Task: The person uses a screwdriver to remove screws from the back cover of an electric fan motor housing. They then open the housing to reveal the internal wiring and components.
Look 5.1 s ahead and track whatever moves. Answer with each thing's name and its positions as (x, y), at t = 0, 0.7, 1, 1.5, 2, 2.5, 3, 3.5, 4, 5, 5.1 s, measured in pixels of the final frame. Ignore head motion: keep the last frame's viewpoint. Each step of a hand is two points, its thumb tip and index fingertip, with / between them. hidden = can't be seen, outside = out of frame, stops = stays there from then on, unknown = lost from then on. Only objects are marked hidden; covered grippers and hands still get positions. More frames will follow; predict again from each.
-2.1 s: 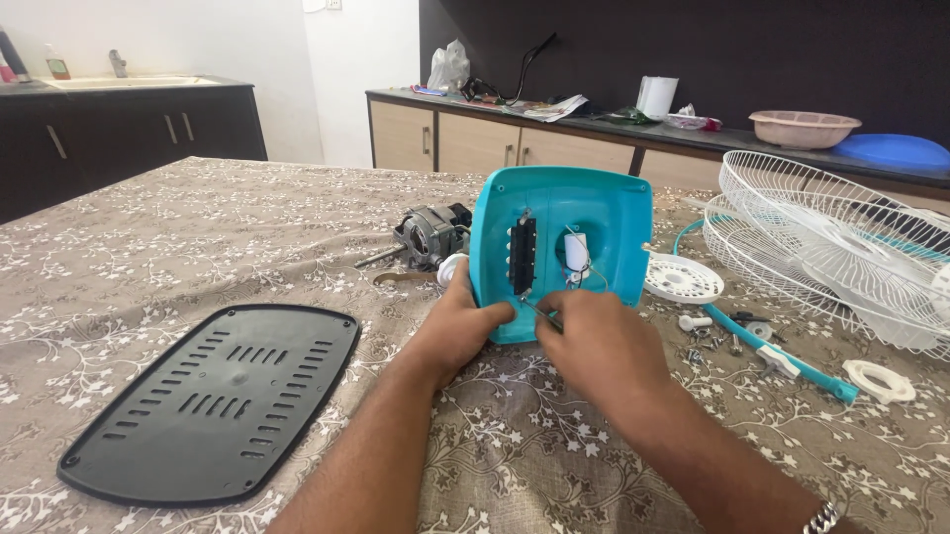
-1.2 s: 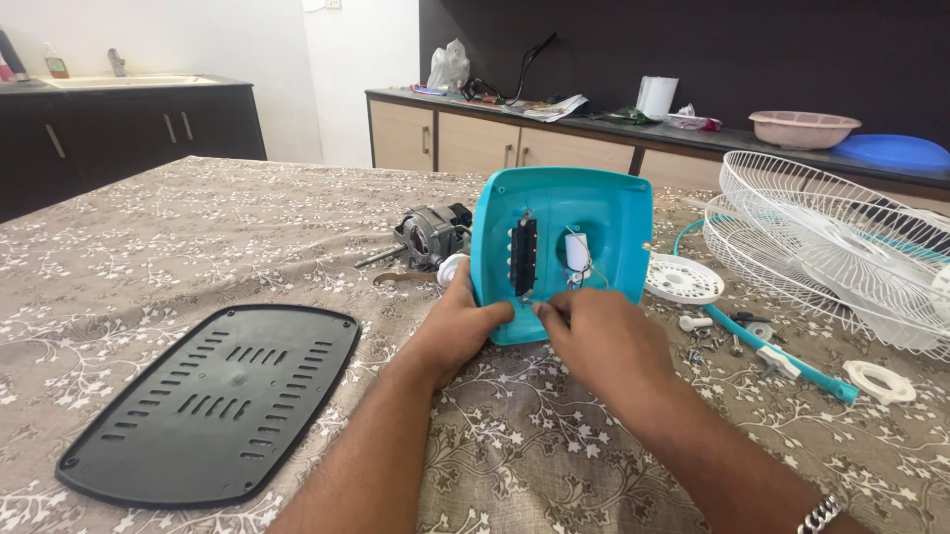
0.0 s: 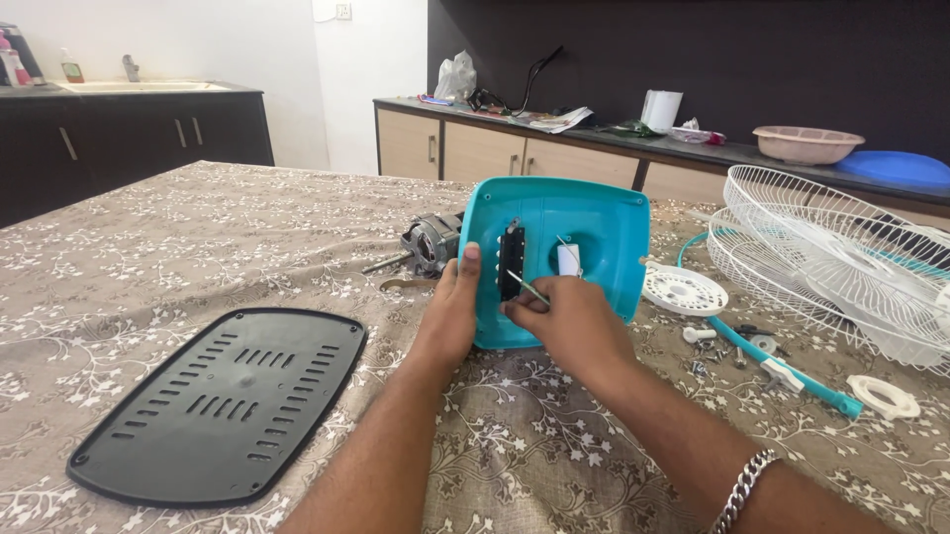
teal plastic fan base housing: (554, 263) (557, 258) (557, 260) (546, 259) (539, 261) (538, 262) (536, 261) (539, 260) (538, 262) (526, 261) (525, 264)
green-handled screwdriver: (537, 295) (536, 298) (535, 300) (584, 273) (733, 322) (731, 322) (572, 258) (526, 253) (565, 244) (777, 283) (745, 290)
black switch block with white buttons: (512, 263) (512, 263) (512, 263) (512, 263) (512, 263) (512, 263) (512, 263) (500, 268) (544, 262) (734, 288) (709, 305)
left hand: (468, 246)/(475, 256) (469, 244)/(473, 255) (470, 245)/(472, 254) (448, 244)/(449, 246) (438, 243)/(439, 245) (455, 246)/(454, 229) (458, 269)/(474, 257) (453, 281)/(476, 260) (440, 270)/(442, 222) (431, 238)/(439, 242) (433, 238)/(438, 243)
right hand: (503, 305)/(525, 312) (500, 317)/(522, 302) (508, 307)/(528, 315) (553, 295)/(564, 293) (708, 341)/(709, 339) (708, 345)/(716, 347) (529, 283)/(539, 272) (484, 277)/(509, 259) (538, 253)/(532, 261) (735, 282)/(746, 280) (702, 290)/(707, 291)

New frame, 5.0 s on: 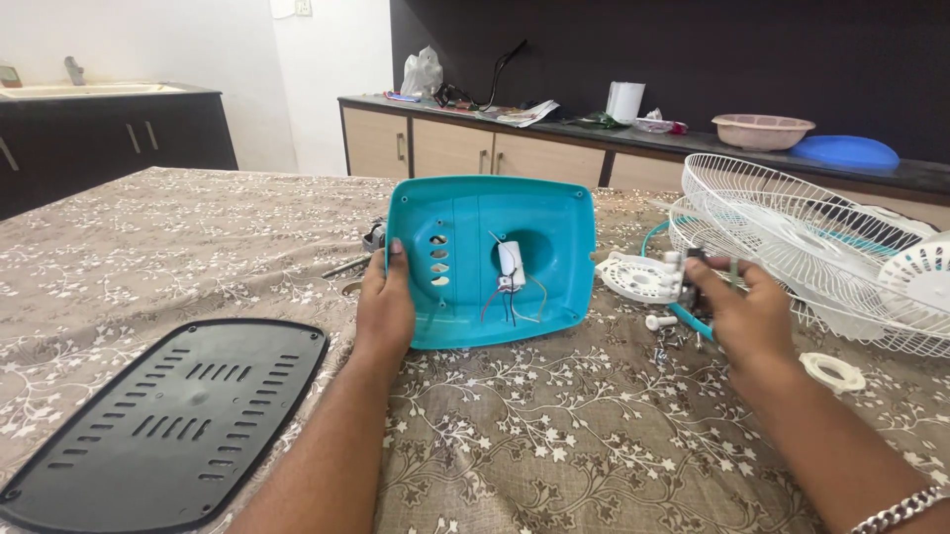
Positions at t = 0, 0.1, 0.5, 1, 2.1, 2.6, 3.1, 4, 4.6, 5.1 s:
green-handled screwdriver: (733, 271) (704, 280) (642, 302) (631, 310) hidden hidden hidden (637, 367) stops
black switch block with white buttons: (689, 279) (666, 297) (628, 316) (616, 320) (607, 314) (611, 318) stops
white capacitor with wires: (511, 263) (511, 263) (511, 263) (511, 263) (510, 269) (506, 273) (496, 272) (499, 276) stops
thin white wire tie: (496, 239) (496, 239) (496, 239) (496, 239) (496, 239) (496, 239) (485, 258) (500, 258) (522, 269) (520, 283)
left hand: (391, 243)/(403, 246) (394, 243)/(402, 247) (390, 242)/(397, 247) (390, 242)/(391, 246) (517, 292)/(495, 276) (503, 282)/(500, 274) (506, 295)/(500, 283) (507, 282)/(493, 274) (513, 297)/(507, 267) (507, 292)/(504, 273)
right hand: (694, 272)/(705, 270) (664, 282)/(669, 283) (621, 306)/(640, 295) (610, 317)/(636, 308) (621, 342)/(608, 332) (549, 301)/(544, 280) (521, 289)/(516, 280) (520, 292)/(523, 280) (532, 276)/(529, 268) (529, 281)/(534, 279)

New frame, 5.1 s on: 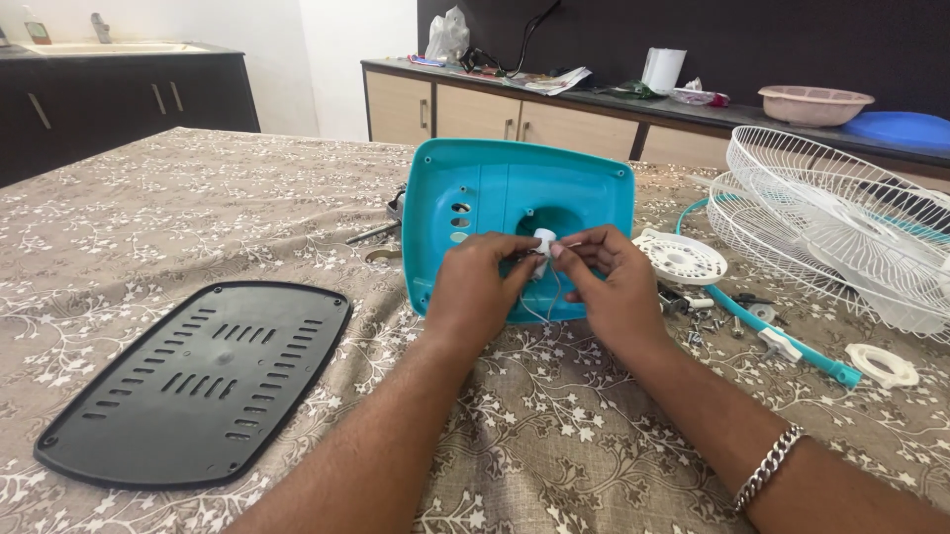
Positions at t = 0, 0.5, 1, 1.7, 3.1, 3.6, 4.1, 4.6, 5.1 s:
white capacitor with wires: (542, 248) (540, 248) (537, 245) (542, 246) (528, 266) (530, 264) (523, 273) (541, 256) (557, 244)
thin white wire tie: (567, 246) (564, 246) hidden hidden (548, 243) (573, 261) hidden hidden hidden
left hand: (538, 261)/(534, 241) (539, 260)/(532, 228) (532, 256)/(509, 231) (537, 259)/(504, 206) (541, 286)/(529, 243) (518, 230)/(493, 242) (491, 224)/(500, 214) (491, 233)/(497, 225) (511, 257)/(506, 233)
right hand: (560, 251)/(565, 249) (567, 251)/(570, 233) (541, 273)/(547, 239) (548, 264)/(560, 241) (573, 247)/(567, 249) (600, 238)/(594, 272) (531, 305)/(528, 255) (530, 282)/(545, 234) (564, 246)/(569, 242)

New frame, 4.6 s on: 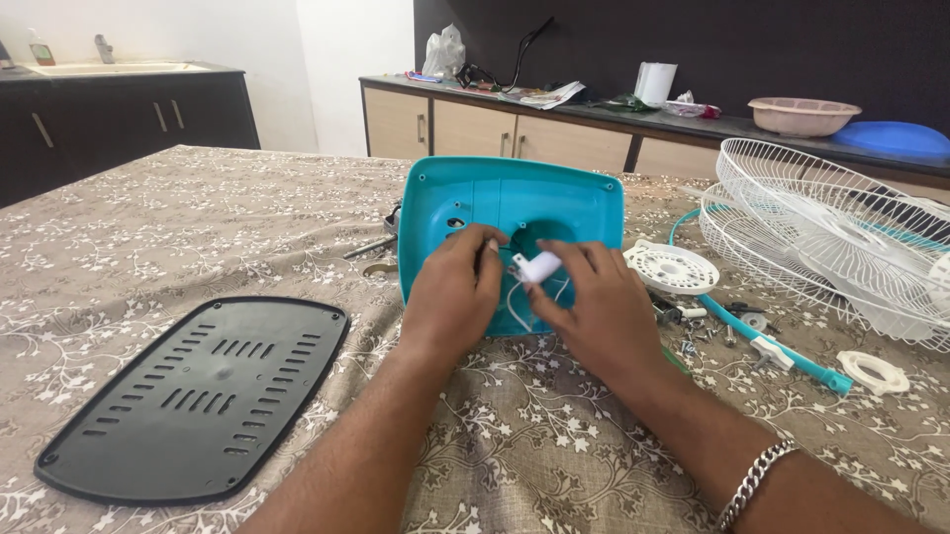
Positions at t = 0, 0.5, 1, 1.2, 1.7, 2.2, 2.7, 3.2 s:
white capacitor with wires: (540, 267) (556, 255) (559, 262) (561, 261) (565, 253) (568, 254) (572, 254) (576, 252)
left hand: (491, 246)/(497, 237) (511, 268)/(506, 245) (543, 281)/(536, 253) (541, 281)/(529, 264) (553, 310)/(550, 295) (534, 260)/(521, 273) (537, 295)/(544, 279) (530, 263)/(528, 256)
right hand: (530, 293)/(544, 245) (562, 257)/(568, 253) (551, 270)/(562, 254) (551, 270)/(566, 248) (567, 259)/(574, 248) (560, 263)/(574, 242) (563, 266)/(575, 239) (567, 262)/(576, 234)

